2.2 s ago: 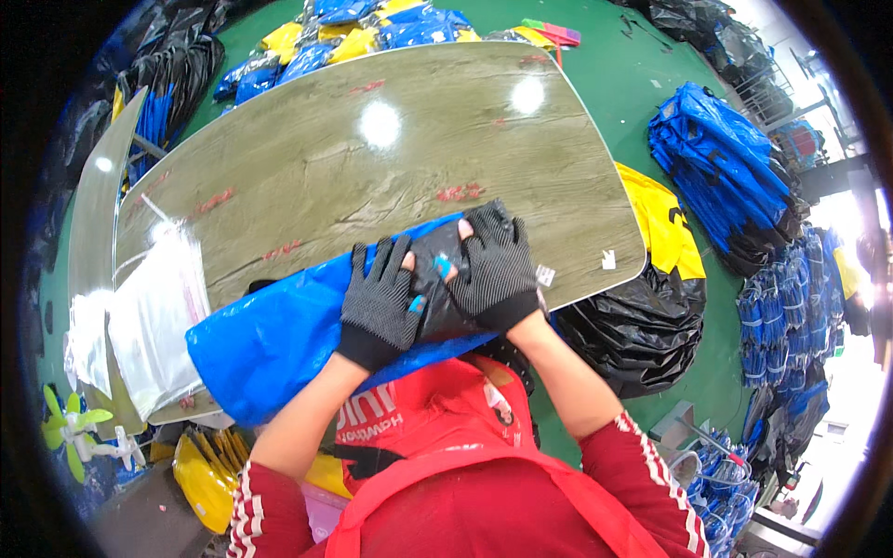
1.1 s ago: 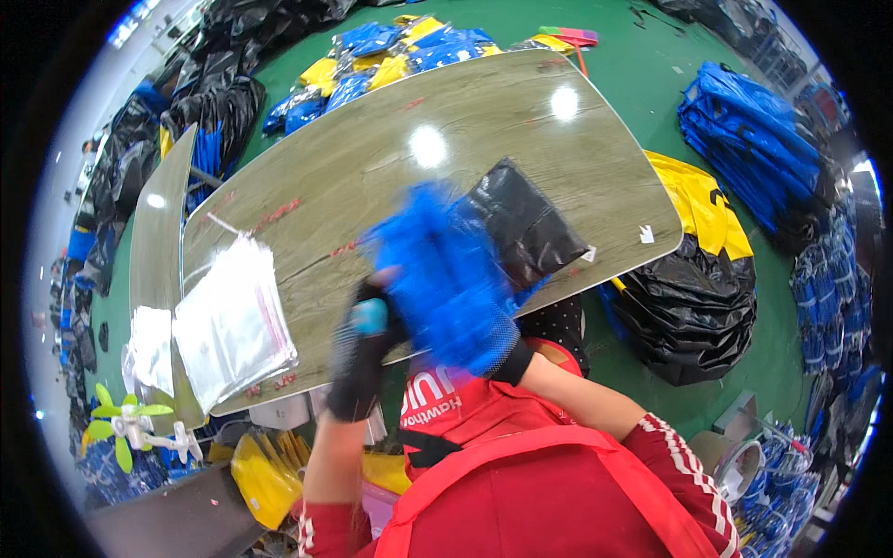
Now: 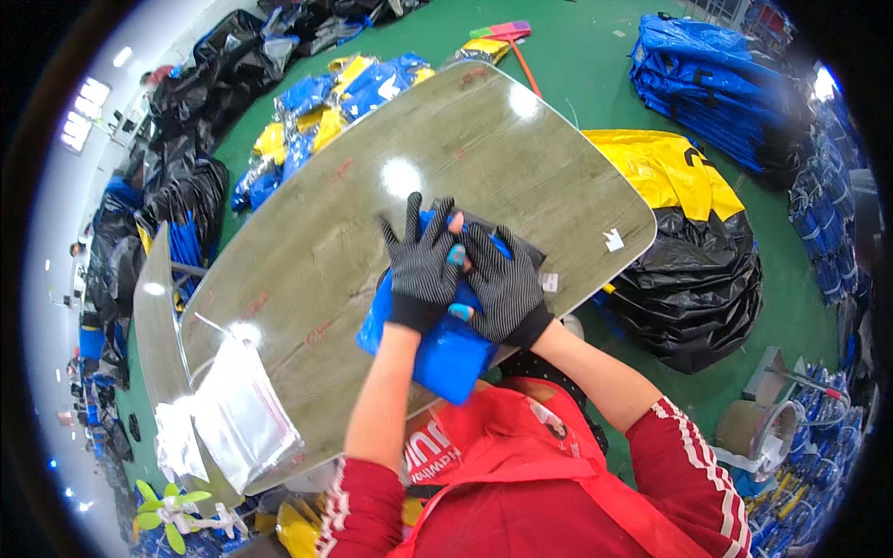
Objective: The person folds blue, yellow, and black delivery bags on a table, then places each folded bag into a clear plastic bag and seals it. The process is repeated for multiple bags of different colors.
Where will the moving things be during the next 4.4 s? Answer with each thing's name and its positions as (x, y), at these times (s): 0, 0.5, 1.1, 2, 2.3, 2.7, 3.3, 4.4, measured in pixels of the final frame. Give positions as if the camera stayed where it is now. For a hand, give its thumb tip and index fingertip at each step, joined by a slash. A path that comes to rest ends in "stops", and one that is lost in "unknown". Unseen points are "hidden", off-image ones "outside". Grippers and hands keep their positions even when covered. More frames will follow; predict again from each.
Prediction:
blue and black delivery bag: (444, 307) (475, 383) (493, 419) (473, 383) (484, 371) (502, 360) (440, 432) (438, 436)
clear plastic bag: (244, 412) (244, 412) (244, 412) (243, 418) (241, 418) (336, 354) (334, 345) (398, 337)
left hand: (457, 246)/(456, 210) (430, 321)/(456, 293) (338, 390)/(323, 386) (260, 391)/(256, 391) (269, 377)/(268, 376) (387, 352)/(382, 352) (394, 411)/(385, 394) (428, 473)/(405, 428)
right hand: (451, 311)/(451, 237) (533, 369)/(512, 344) (514, 410)/(507, 358) (517, 395)/(509, 364) (526, 374)/(519, 339) (547, 354)/(539, 312) (433, 322)/(441, 327) (479, 460)/(478, 401)

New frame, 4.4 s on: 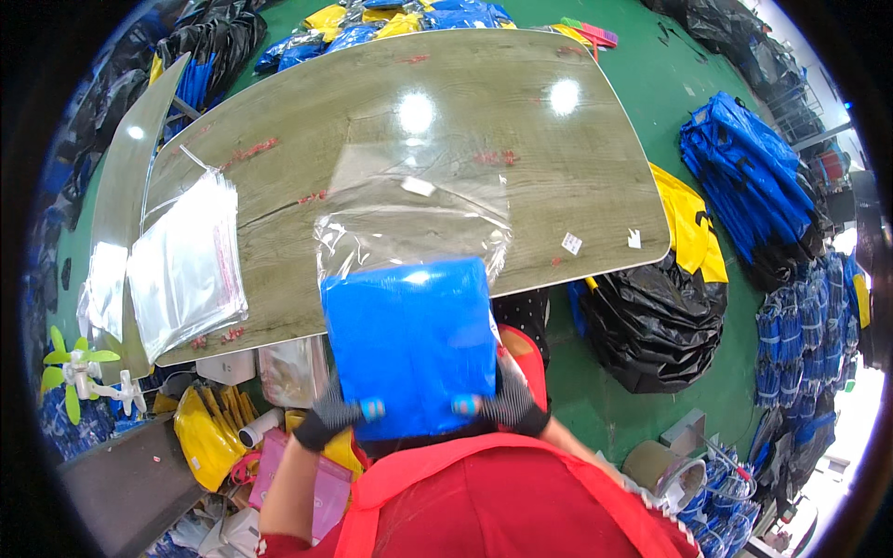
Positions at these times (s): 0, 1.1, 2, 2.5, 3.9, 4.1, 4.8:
blue and black delivery bag: (410, 352) (448, 354) (455, 356) (465, 355) (450, 355) (462, 364) (444, 305)
clear plastic bag: (413, 230) (446, 300) (460, 306) (466, 313) (456, 347) (468, 371) (447, 352)
left hand: (388, 389)/(372, 333) (420, 412)/(401, 358) (410, 368)/(406, 329) (409, 363)/(404, 325) (404, 398)/(403, 358) (376, 353)/(398, 331) (365, 268)/(369, 253)
right hand: (453, 389)/(462, 329) (489, 405)/(490, 356) (502, 383)/(495, 331) (519, 357)/(508, 330) (502, 390)/(496, 362) (549, 285)/(519, 256) (515, 272)/(520, 266)

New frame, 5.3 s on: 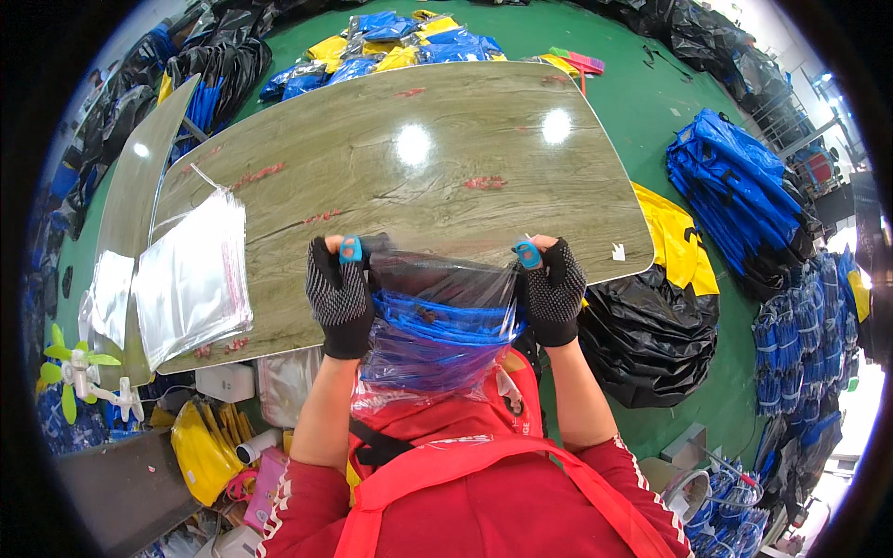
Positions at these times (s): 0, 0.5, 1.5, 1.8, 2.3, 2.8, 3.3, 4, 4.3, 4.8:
blue and black delivery bag: (440, 321) (447, 326) (446, 265) (434, 142) (452, 312) (452, 332) (452, 330) (446, 328) (434, 324) (420, 323)
clear plastic bag: (440, 332) (447, 333) (444, 250) (436, 129) (449, 288) (450, 307) (449, 312) (446, 303) (433, 307) (417, 307)
thin adhesive backing strip: hidden hidden hidden hidden hidden (433, 183) (387, 205) (635, 100) (590, 175) (590, 175)
left hand: (349, 242)/(346, 251) (367, 247)/(364, 241) (374, 204)/(381, 206) (312, 123)/(324, 101) (384, 191)/(385, 212) (382, 219)/(385, 216) (367, 196)/(390, 192) (351, 199)/(369, 202) (322, 231)/(348, 230) (283, 237)/(310, 225)
right hand: (527, 249)/(530, 244) (538, 218)/(535, 221) (550, 181)/(515, 179) (568, 103)/(569, 79) (492, 187)/(502, 189) (488, 210)/(492, 209) (400, 199)/(394, 192) (570, 155)/(557, 158) (559, 218)/(539, 212) (481, 166)/(460, 170)

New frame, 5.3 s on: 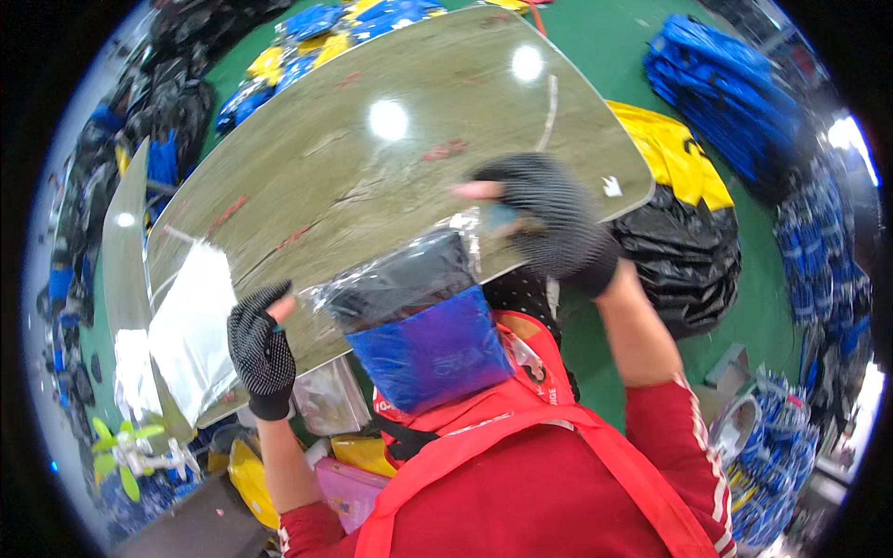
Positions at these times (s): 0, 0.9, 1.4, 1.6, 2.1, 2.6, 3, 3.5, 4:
blue and black delivery bag: (419, 321) outside hidden hidden hidden hidden hidden hidden hidden
clear plastic bag: (414, 310) outside hidden hidden hidden hidden hidden hidden hidden
yellow and black delivery bag: (677, 199) (684, 198) (540, 115) (492, 197) (430, 254) (412, 253) (422, 233) (400, 211) (414, 194)
left hand: (286, 308)/(294, 287) (307, 187)/(337, 172) (234, 227)/(270, 200) (231, 273)/(253, 254) (379, 423)/(348, 405) (299, 431)/(298, 426) (229, 190)/(223, 185) (188, 180)/(191, 177) (217, 152)/(183, 142)
right hand: (479, 229)/(458, 188) (660, 173)/(665, 177) (649, 272)/(648, 258) (628, 281)/(632, 270) (532, 175)/(571, 149) (658, 248)/(667, 215) (595, 86)/(594, 52) (628, 84)/(630, 81) (528, 37)/(541, 36)

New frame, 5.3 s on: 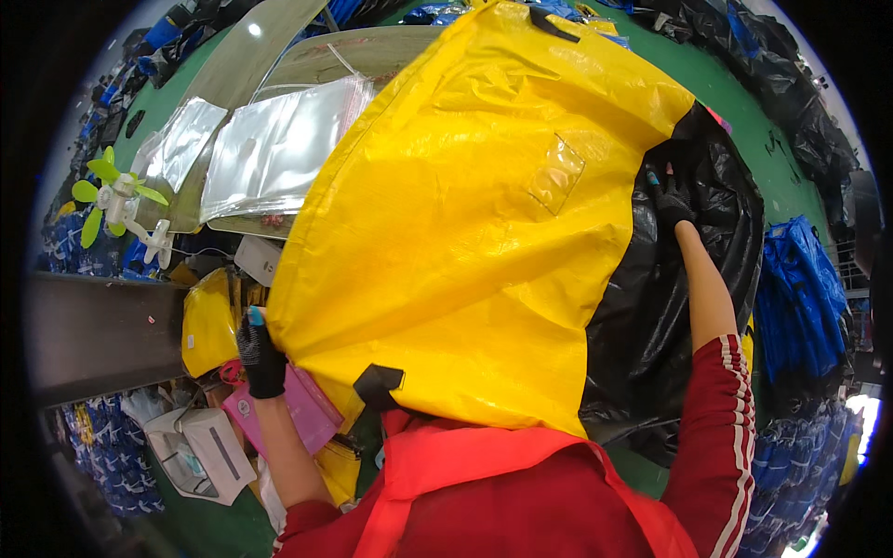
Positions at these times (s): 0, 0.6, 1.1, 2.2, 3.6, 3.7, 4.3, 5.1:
yellow and black delivery bag: (516, 237) (540, 235) (550, 228) (564, 197) (578, 206) (589, 205) (590, 239) (566, 247)
left hand: (269, 315)/(286, 310) (285, 292)/(270, 277) (530, 196)/(526, 173) outside (593, 222)/(618, 184) (621, 229)/(642, 195) (506, 102)/(503, 77) (488, 147)/(483, 107)
right hand: (650, 173)/(669, 159) (639, 180)/(659, 163) (637, 192)/(654, 167) (639, 199)/(655, 172) (706, 137)/(716, 123) (702, 130)/(707, 120) (662, 230)/(660, 222) (691, 254)/(715, 231)

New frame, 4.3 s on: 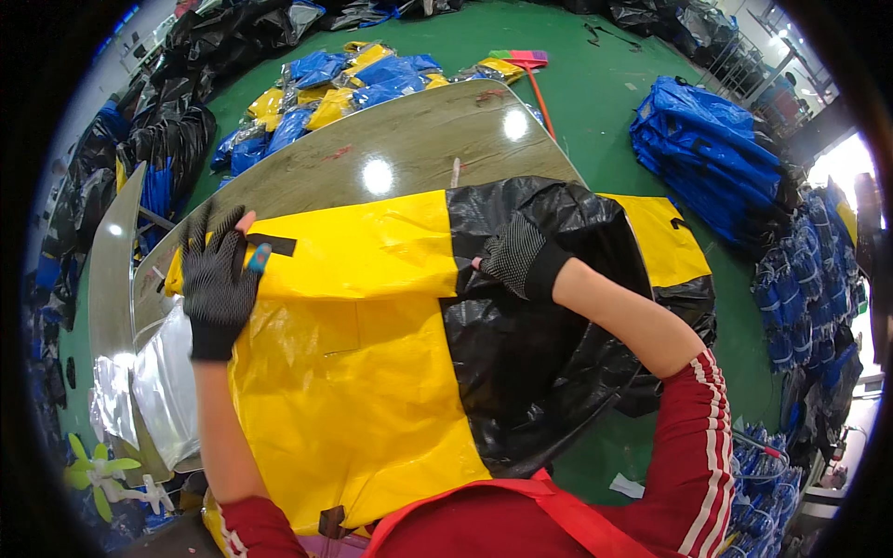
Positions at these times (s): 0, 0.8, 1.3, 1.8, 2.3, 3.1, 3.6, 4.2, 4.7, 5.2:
yellow and black delivery bag: (419, 335) (415, 342) (439, 340) (415, 317) (379, 315) (407, 307) (409, 299) (438, 328) (403, 348) (414, 341)
left hand: (268, 274)/(255, 247) (305, 291)/(279, 257) (490, 342)/(501, 295) (367, 353)/(384, 335) (254, 445)/(253, 430) (282, 347)/(262, 320) (401, 285)/(404, 245) (454, 387)/(480, 356) (264, 432)/(248, 398) (325, 378)/(305, 343)
right hand: (492, 259)/(488, 248) (545, 248)/(557, 202) (550, 429)/(541, 409) (518, 245)/(517, 239) (523, 244)/(530, 237) (499, 254)/(512, 247) (534, 245)/(556, 228) (515, 257)/(527, 250) (489, 224)/(510, 229) (483, 219)/(509, 229)

